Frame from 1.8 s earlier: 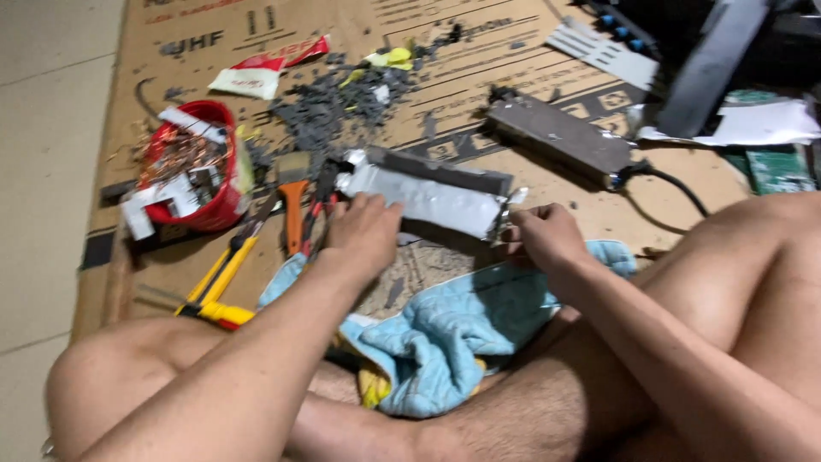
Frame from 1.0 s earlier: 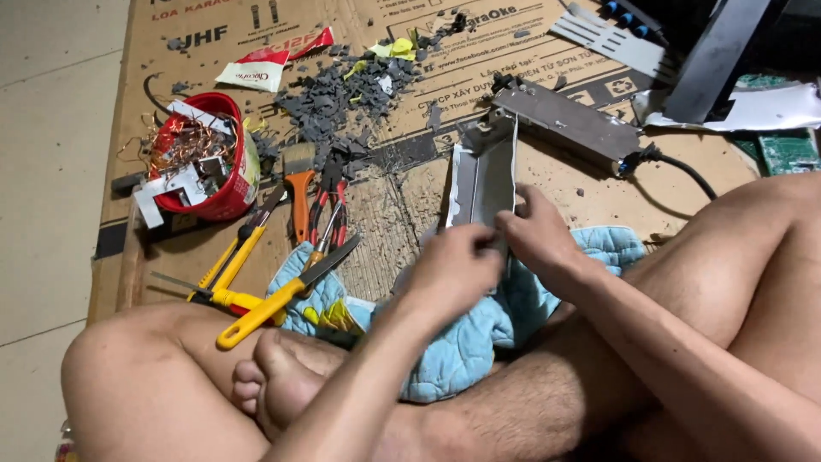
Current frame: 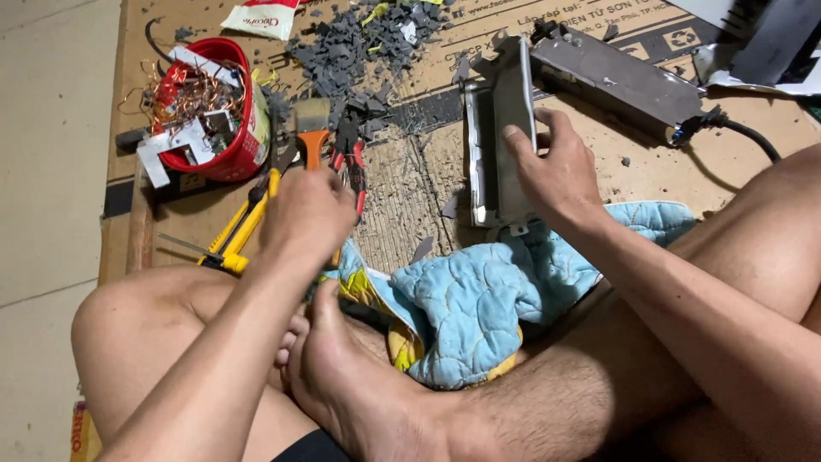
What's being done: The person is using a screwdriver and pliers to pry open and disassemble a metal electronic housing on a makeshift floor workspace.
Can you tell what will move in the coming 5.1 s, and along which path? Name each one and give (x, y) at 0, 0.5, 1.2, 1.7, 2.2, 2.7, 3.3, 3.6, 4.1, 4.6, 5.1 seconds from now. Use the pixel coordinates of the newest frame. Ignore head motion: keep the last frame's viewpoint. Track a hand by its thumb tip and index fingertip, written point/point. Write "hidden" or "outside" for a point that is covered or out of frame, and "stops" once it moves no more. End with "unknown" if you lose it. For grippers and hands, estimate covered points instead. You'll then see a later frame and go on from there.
open silver metal housing: (500, 135) (496, 139) (519, 140) (514, 145) (503, 151) (502, 150) (501, 149) (494, 144) (490, 144) (493, 143) (493, 138)
small amber-handled screwdriver: (335, 229) (335, 229) (335, 229) (335, 229) (335, 229) (400, 215) hidden hidden hidden hidden hidden
left hand: (353, 208)/(346, 208) (371, 210)/(353, 200) (313, 210)/(293, 206) (258, 254)/(235, 243) (281, 236)/(285, 226) (405, 239)/(384, 223) (489, 277)/(480, 266) (489, 292)/(477, 240) (488, 286)/(475, 235) (483, 281)/(484, 238) (489, 257)/(487, 224)
right hand: (508, 132)/(536, 114) (508, 119)/(519, 141) (552, 92)/(524, 131) (559, 111)/(501, 155) (535, 102)/(494, 158) (515, 96)/(500, 150) (533, 109)/(529, 127) (522, 112)/(513, 137) (523, 113)/(480, 132) (522, 98)/(505, 132) (519, 102)/(492, 153)

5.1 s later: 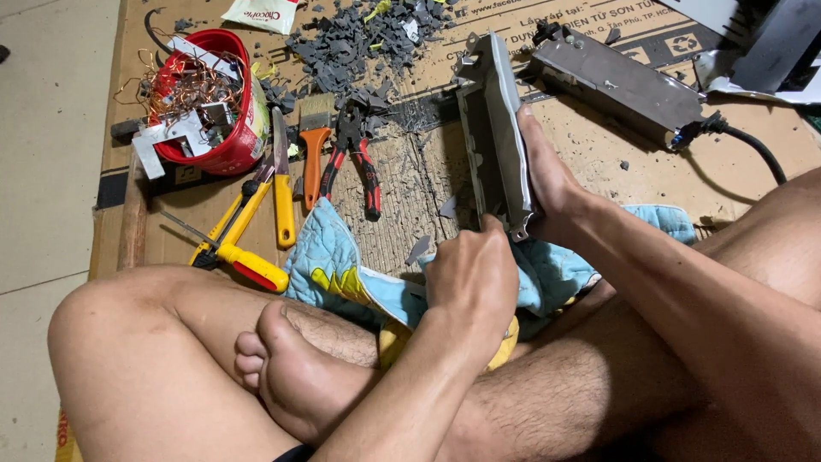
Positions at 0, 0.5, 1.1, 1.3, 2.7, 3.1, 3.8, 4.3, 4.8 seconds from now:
open silver metal housing: (494, 137) (499, 146) (499, 142) (492, 144) (498, 139) (496, 136) (503, 144) (522, 140) (506, 139)
left hand: (486, 257)/(485, 224) (501, 251)/(499, 238) (492, 289)/(477, 236) (494, 295)/(475, 227) (483, 211)/(493, 197) (489, 208)/(488, 180) (488, 154)/(498, 142) (497, 118)/(497, 119) (481, 239)/(487, 219)
right hand: (521, 101)/(492, 152) (515, 98)/(482, 154) (541, 109)/(477, 171) (536, 112)/(486, 176) (533, 91)/(505, 140) (549, 124)/(523, 158) (543, 103)/(511, 143) (538, 105)/(493, 162) (532, 109)/(493, 161)

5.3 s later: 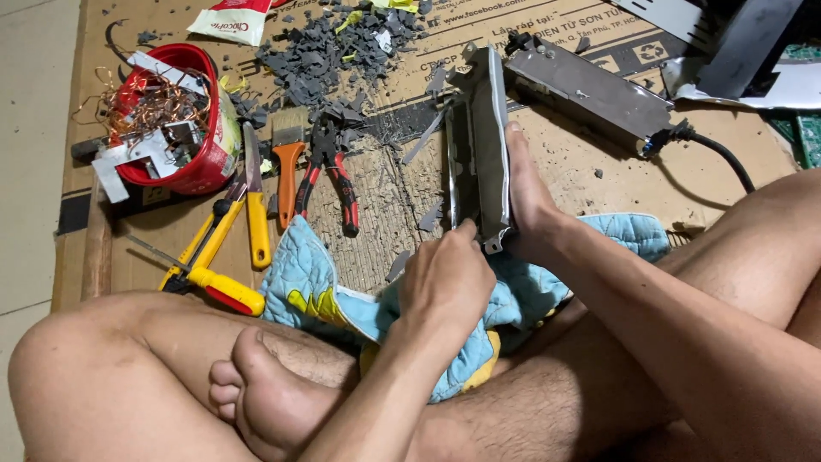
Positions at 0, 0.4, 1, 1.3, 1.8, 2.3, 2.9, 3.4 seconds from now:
left hand: (475, 257)/(477, 237) (469, 218)/(477, 206) (476, 238)/(472, 219) (469, 226)/(470, 212) (464, 167)/(476, 182) (460, 145)/(472, 149) (451, 281)/(464, 258) (442, 301)/(460, 248)
right hand: (519, 117)/(484, 165) (517, 127)/(475, 167) (502, 136)/(460, 183) (505, 139)/(464, 185) (506, 145)/(471, 191) (523, 124)/(485, 173) (490, 141)/(476, 179) (514, 128)/(484, 196)

